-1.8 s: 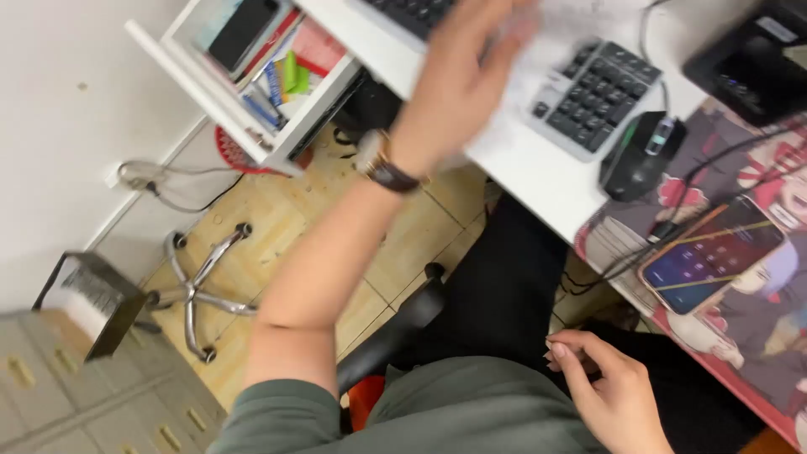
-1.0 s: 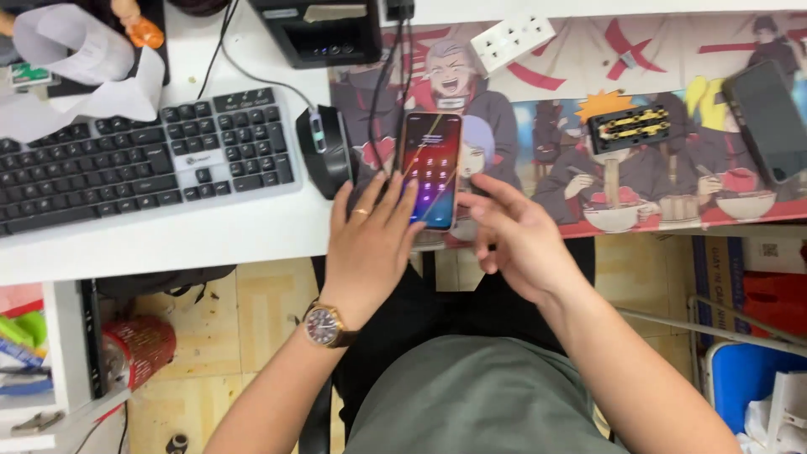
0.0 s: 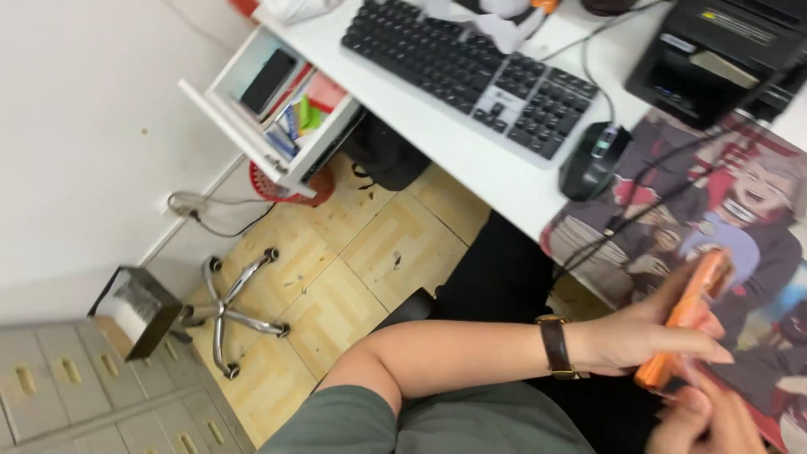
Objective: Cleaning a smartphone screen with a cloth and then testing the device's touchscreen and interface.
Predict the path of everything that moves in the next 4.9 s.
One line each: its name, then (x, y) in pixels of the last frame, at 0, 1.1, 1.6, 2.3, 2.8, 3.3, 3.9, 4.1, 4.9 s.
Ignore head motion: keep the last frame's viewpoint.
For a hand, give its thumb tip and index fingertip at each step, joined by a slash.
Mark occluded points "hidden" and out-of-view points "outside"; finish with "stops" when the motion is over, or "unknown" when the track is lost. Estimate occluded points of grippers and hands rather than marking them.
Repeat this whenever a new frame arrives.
orange smartphone: (683, 318) (493, 298) (357, 203) (241, 138) (229, 121) (235, 118) (291, 118) (316, 139) (367, 152)
clear phone case: (683, 318) (493, 298) (357, 203) (241, 138) (229, 121) (235, 118) (291, 118) (316, 139) (367, 152)
left hand: (717, 345)/(728, 249) (504, 299)/(548, 256) (358, 204)/(377, 154) (232, 133)/(273, 103) (217, 112)/(257, 112) (219, 107)/(274, 93) (286, 72)/(323, 74) (313, 98)/(345, 97) (357, 150)/(375, 92)
right hand: (700, 388)/(685, 356) outside unknown

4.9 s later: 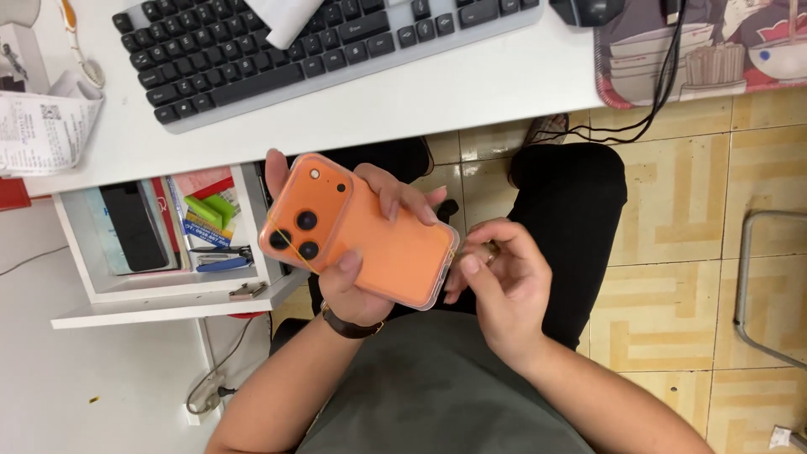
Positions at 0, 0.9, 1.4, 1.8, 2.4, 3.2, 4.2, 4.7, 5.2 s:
orange smartphone: (358, 232) (490, 310) (546, 334) (486, 256) (540, 270) (396, 271) (119, 376) (142, 349) (145, 344)
clear phone case: (358, 232) (500, 317) (582, 349) (506, 263) (629, 261) hidden hidden hidden hidden
yellow rubber band: (288, 242) (527, 241) hidden hidden hidden hidden hidden hidden hidden
left hand: (358, 250)/(288, 160) (482, 307)/(502, 194) (576, 346)/(623, 274) (474, 220)/(501, 164) (557, 297)/(548, 150) (405, 257)/(386, 192) (115, 384)/(135, 326) (128, 360)/(160, 301) (127, 354)/(167, 292)
right hand: (460, 256)/(466, 245) (571, 236)/(576, 241) outside (738, 92)/(743, 72) (659, 338)/(615, 271) (535, 275)/(521, 251) outside unknown

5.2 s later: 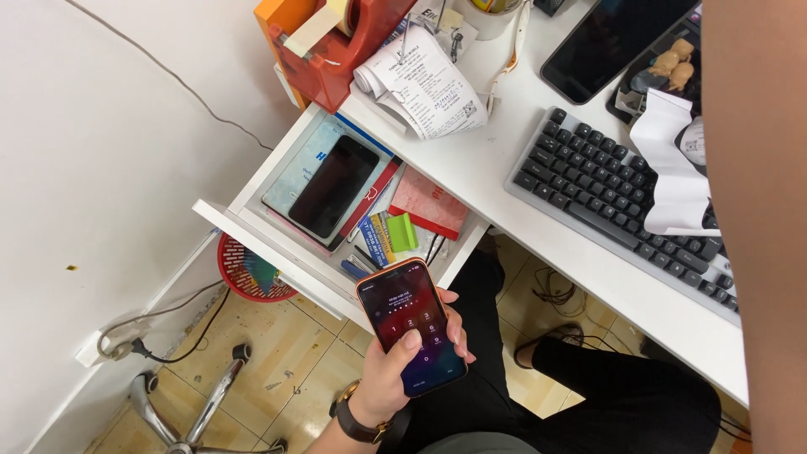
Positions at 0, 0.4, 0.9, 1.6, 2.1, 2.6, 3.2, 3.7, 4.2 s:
orange smartphone: (411, 327) (430, 323) (454, 317) (517, 363) outside outside outside outside outside
left hand: (421, 333)/(455, 297) (377, 308)/(474, 287) (403, 293)/(497, 292) (488, 392)/(539, 330) outside outside outside outside outside
right hand: (632, 13)/(624, 11) (533, 115)/(528, 111) (540, 141)/(537, 137) (630, 189)/(634, 184) outside outside outside outside outside

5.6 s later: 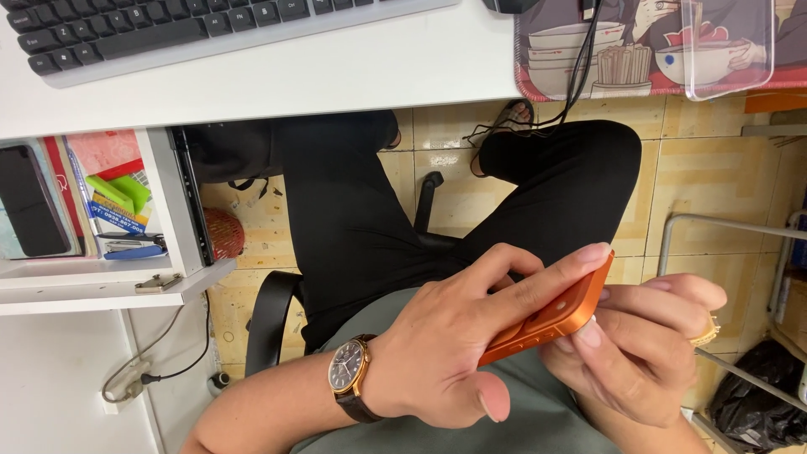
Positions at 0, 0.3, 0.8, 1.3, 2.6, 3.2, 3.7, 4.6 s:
orange smartphone: (549, 315) (548, 308) (495, 254) (472, 239) (480, 252) (497, 282) (483, 273) (513, 284)
small white cloth: (598, 300) (553, 336) (456, 282) (436, 314) (474, 243) (527, 240) (582, 243) (588, 241)
left hand: (485, 403)/(584, 251) (474, 372)/(587, 250) (398, 217)/(531, 215) (420, 192)/(524, 214) (440, 206)/(514, 213) (469, 246)/(523, 274) (444, 264)/(523, 234) (481, 290)/(545, 255)
right hand: (569, 307)/(580, 324) (547, 324)/(574, 332) (470, 274)/(462, 284) (455, 302)/(436, 307) (495, 240)/(479, 240) (557, 237)/(537, 239) (604, 248)/(597, 247) (571, 256)/(576, 260)

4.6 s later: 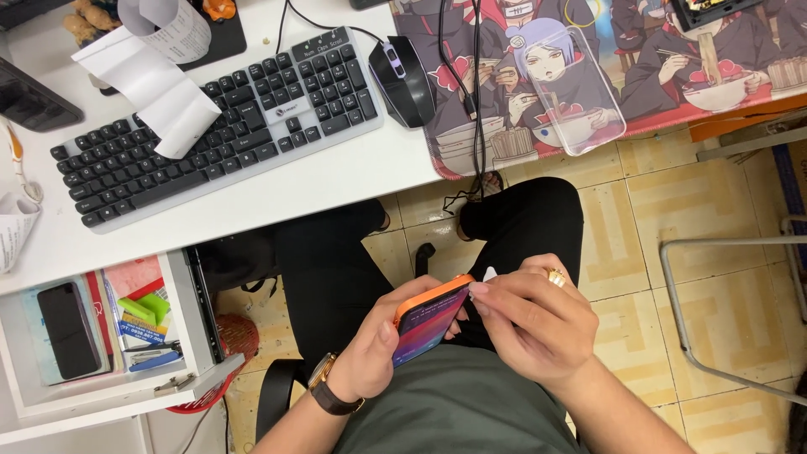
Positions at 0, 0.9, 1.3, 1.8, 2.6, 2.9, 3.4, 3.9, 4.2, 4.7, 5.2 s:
orange smartphone: (430, 319) (439, 315) (461, 319) (474, 325) (481, 310) (469, 312) (458, 305) (433, 259) (421, 242) (423, 243) (435, 258)
small white cloth: (488, 276) (485, 290) (509, 317) (516, 324) (497, 308) (488, 309) (487, 300) (441, 246) (409, 161) (408, 182) (444, 187)
left hand: (387, 323)/(466, 295) (398, 318)/(472, 299) (417, 319)/(495, 321) (425, 340)/(504, 306) (455, 311)/(499, 316) (448, 305)/(487, 317) (429, 266)/(464, 264) (396, 208)/(472, 257) (376, 192)/(451, 222) (393, 215)/(442, 181) (406, 209)/(482, 279)
right hand: (482, 291)/(479, 293) (487, 295)/(489, 292) (515, 313)/(516, 308) (524, 320)/(524, 317) (505, 300)/(505, 293) (492, 301)/(494, 298) (481, 290)/(486, 295) (441, 252)/(449, 251) (415, 177)/(409, 168) (411, 199)/(406, 195) (447, 194)/(454, 187)

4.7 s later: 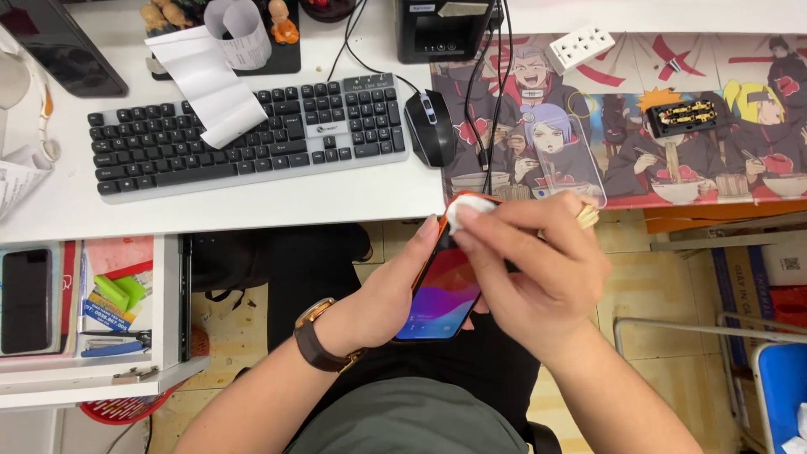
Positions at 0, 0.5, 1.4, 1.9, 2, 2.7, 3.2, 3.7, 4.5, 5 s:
orange smartphone: (448, 269) (462, 281) (420, 304) (434, 293) (437, 275) (427, 277) (428, 273) (426, 278) (418, 263) (426, 289)
small white cloth: (467, 209) (494, 219) (433, 270) (464, 270) (434, 286) (450, 222) (462, 220) (458, 230) (397, 262) (394, 328)
left hand: (429, 239)/(471, 220) (447, 234)/(497, 308) (398, 254)/(449, 279) (403, 244)/(464, 273) (400, 226)/(476, 240) (400, 224)/(454, 236) (392, 224)/(461, 262) (394, 234)/(455, 260) (375, 225)/(448, 232) (374, 247)/(453, 267)
right hand: (462, 224)/(466, 218) (493, 225)/(506, 219) (434, 279)/(430, 272) (456, 274)/(461, 265) (441, 286)/(441, 274) (462, 227)/(448, 220) (465, 230)/(462, 220) (458, 243)/(456, 232) (412, 269)/(393, 263) (419, 337)/(384, 334)

